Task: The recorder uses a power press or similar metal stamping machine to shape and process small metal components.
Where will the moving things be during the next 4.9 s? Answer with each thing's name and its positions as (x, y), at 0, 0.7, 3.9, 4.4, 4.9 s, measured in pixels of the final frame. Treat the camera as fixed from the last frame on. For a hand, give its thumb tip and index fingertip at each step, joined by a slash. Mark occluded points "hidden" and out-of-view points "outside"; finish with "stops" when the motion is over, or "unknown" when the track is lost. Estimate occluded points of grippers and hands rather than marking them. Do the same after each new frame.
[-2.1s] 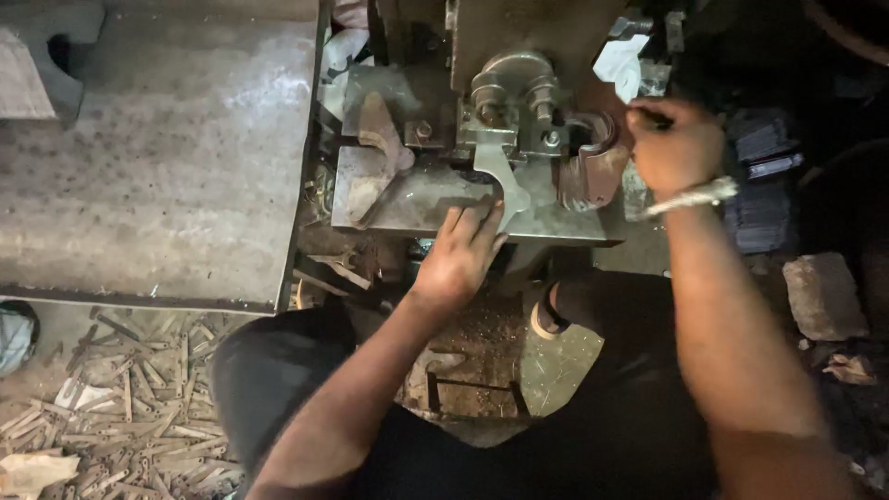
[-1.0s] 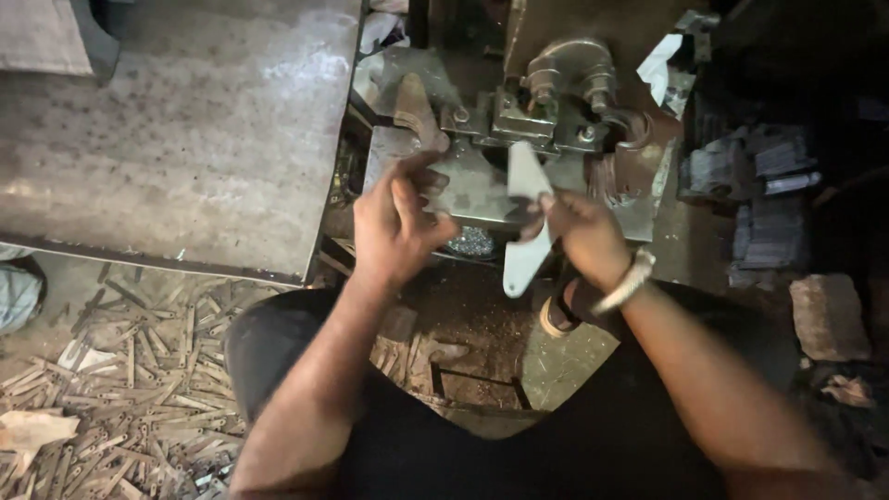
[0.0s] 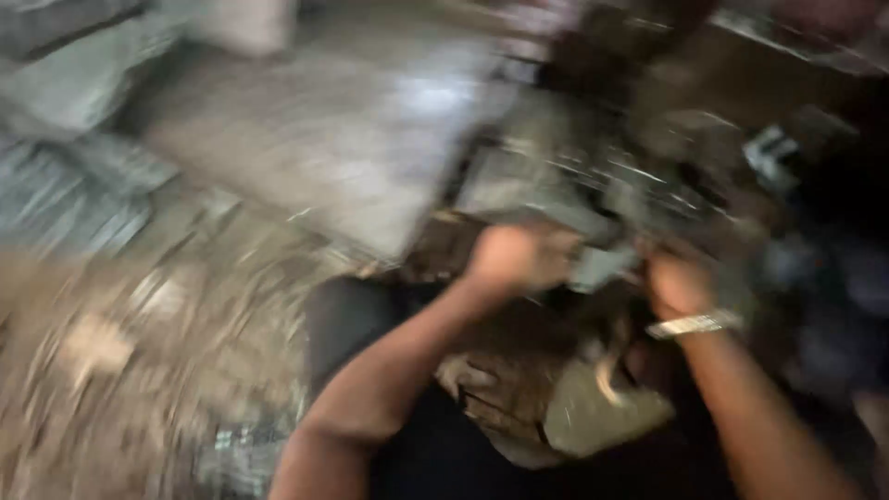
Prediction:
stack of punched metal plates: (704, 208) (704, 208) (710, 262) (720, 274) (707, 236)
left hand: (570, 267)/(573, 238) (633, 292)/(623, 271) (728, 248)/(741, 212) (724, 246)/(750, 201) (678, 194)/(715, 174)
right hand: (646, 244)/(641, 236) (804, 199)/(821, 202) unknown

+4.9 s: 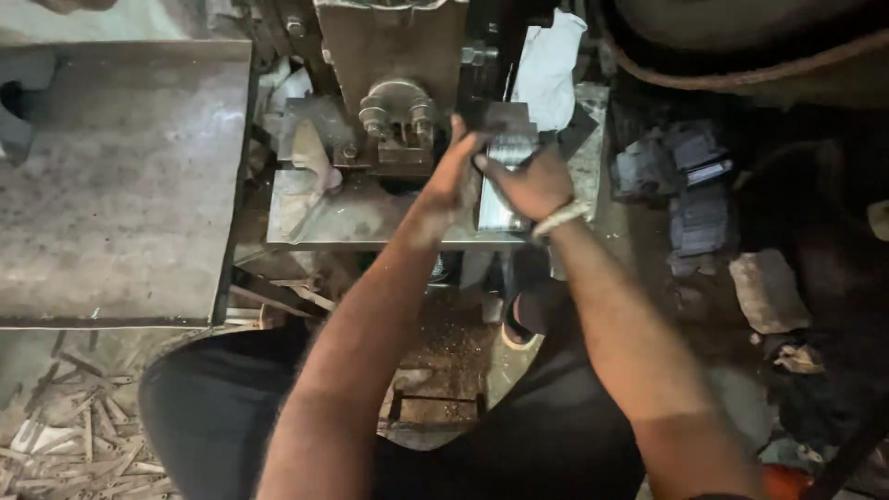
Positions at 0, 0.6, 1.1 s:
stack of punched metal plates: (504, 183) (518, 189) (539, 213)
left hand: (474, 155)/(500, 129) (460, 314)/(451, 297) (440, 354)/(443, 344)
right hand: (484, 167)/(525, 149) (495, 172)/(528, 172) (518, 188)/(545, 184)

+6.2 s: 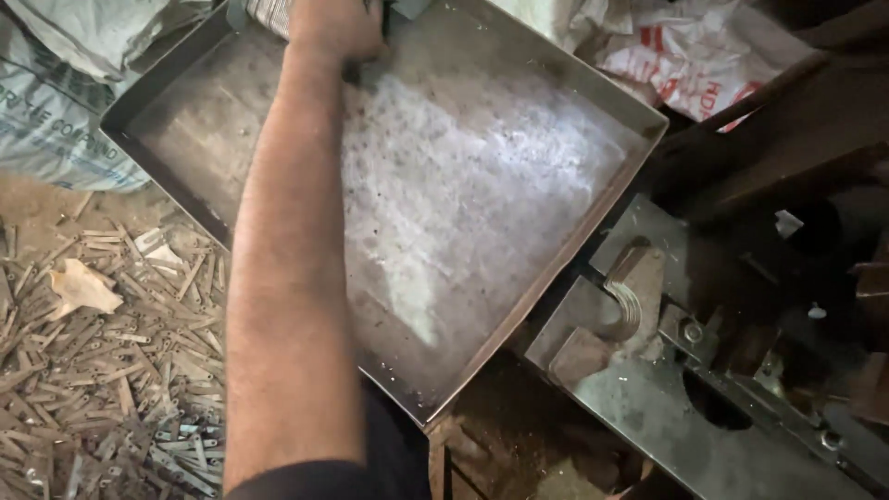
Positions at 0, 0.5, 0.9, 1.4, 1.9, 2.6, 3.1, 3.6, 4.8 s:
stack of blank metal plates: hidden (386, 9) (406, 96) (425, 332) (441, 373) (465, 407) outside (689, 437) outside

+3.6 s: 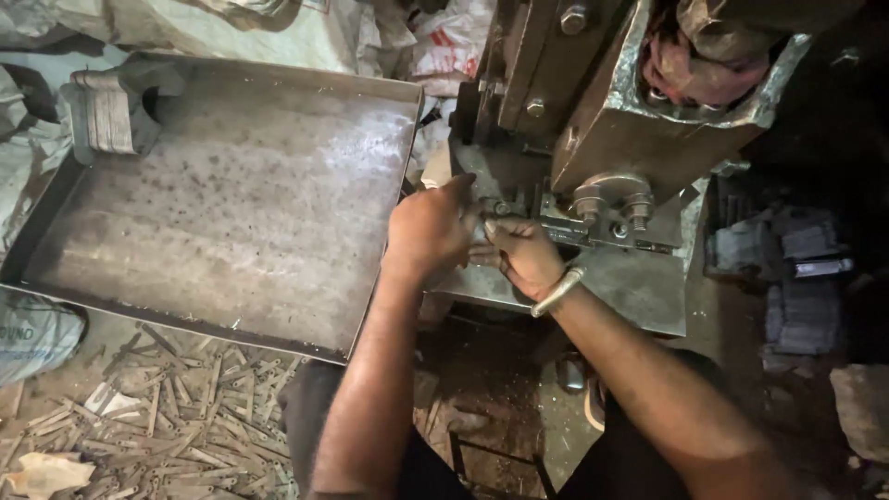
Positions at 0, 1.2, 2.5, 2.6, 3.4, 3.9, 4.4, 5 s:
stack of blank metal plates: (458, 222) (490, 209) (517, 206) stops
flat notched metal plate: hidden hidden (575, 246) (574, 250) (569, 245) (575, 285) (579, 260) (589, 268)
left hand: (479, 206)/(473, 178) (463, 228)/(457, 199) (553, 295)/(566, 266) (560, 294)/(566, 264) (561, 286)/(564, 256) (503, 245)/(500, 214) (484, 226)/(484, 198) (553, 291)/(564, 263)
right hand: (491, 227)/(478, 231) (658, 255)/(655, 254) (638, 263)/(643, 253) (631, 261)/(634, 249) (596, 273)/(573, 245) (580, 274)/(566, 278) (587, 230)/(573, 239) (598, 247)/(589, 249)

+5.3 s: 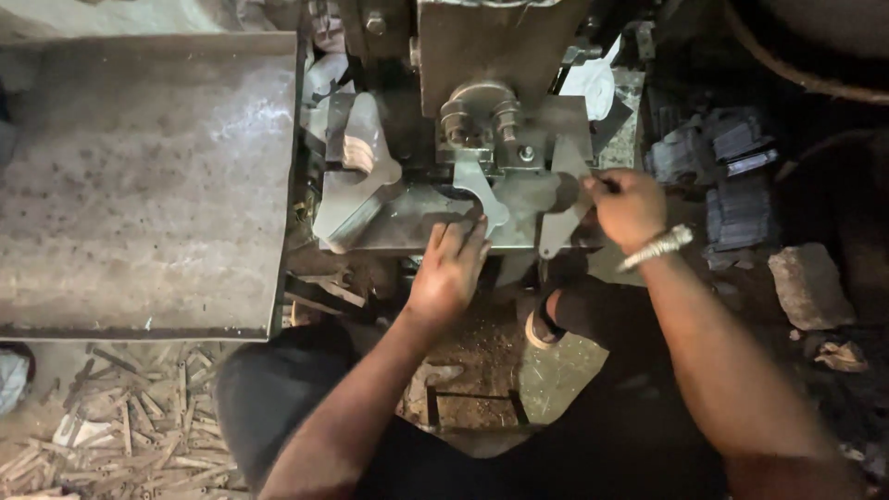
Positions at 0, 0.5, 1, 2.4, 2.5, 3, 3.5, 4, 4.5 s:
flat notched metal plate: (575, 194) (571, 181) (565, 164) (565, 164) hidden hidden hidden hidden hidden
flat notched metal plate: (488, 206) (491, 209) (471, 210) (530, 231) (566, 213) (562, 156) (562, 170) stops
flat notched metal plate: hidden hidden hidden (487, 207) (491, 202) (480, 207) (478, 204) (490, 233) (493, 223)
left hand: (488, 248)/(484, 218) (490, 253)/(487, 223) (485, 264)/(468, 225) (482, 253)/(482, 223) (489, 246)/(487, 217) (481, 252)/(477, 222) (478, 250)/(474, 223) (377, 212)/(368, 183) (389, 207)/(384, 181)
right hand: (584, 183)/(589, 183) (563, 170)/(565, 159) (497, 249)/(476, 222) (539, 217)/(536, 219) (568, 207)/(571, 207) (568, 152)/(582, 139) (494, 245)/(475, 208) (497, 207)/(485, 221) (496, 196)/(486, 208)

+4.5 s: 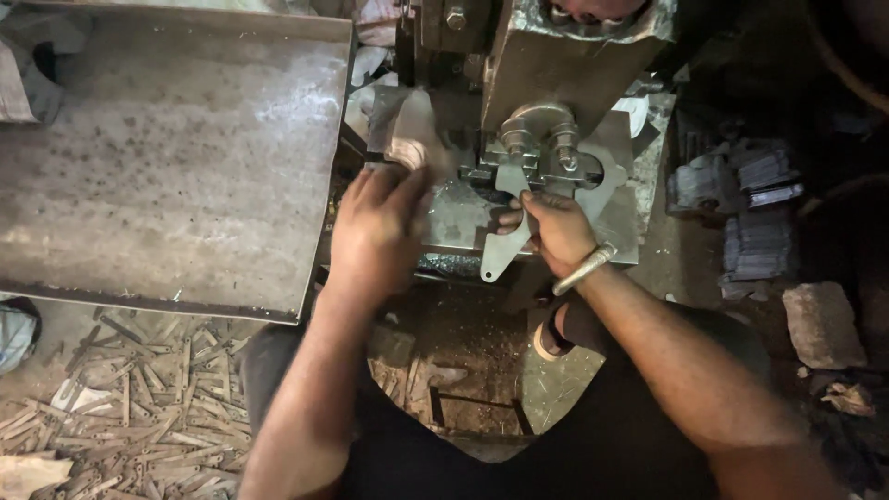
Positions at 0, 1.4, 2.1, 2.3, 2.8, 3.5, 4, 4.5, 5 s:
flat notched metal plate: (520, 221) hidden (612, 164) (612, 164) (612, 164) hidden hidden hidden hidden
flat notched metal plate: hidden (520, 196) (521, 223) (515, 215) (517, 219) (603, 175) (607, 168) (612, 160) (612, 160)
flat notched metal plate: hidden hidden hidden hidden (477, 200) (516, 203) (521, 197) (499, 215) (515, 213)
left hand: (423, 196)/(420, 170) (515, 247)/(515, 219) (411, 196)/(401, 162) (410, 199)/(404, 169) (456, 239)/(468, 206) (511, 245)/(511, 216) (515, 239)/(515, 213) (472, 238)/(468, 199) (407, 196)/(403, 168)
right hand: (525, 194)/(512, 205) (579, 194)/(578, 171) (531, 197)/(519, 207) (524, 188)/(513, 199) (526, 193)/(516, 201) (617, 154)/(622, 154) (589, 179)/(595, 155) (524, 244)/(518, 237) (522, 187)/(511, 200)

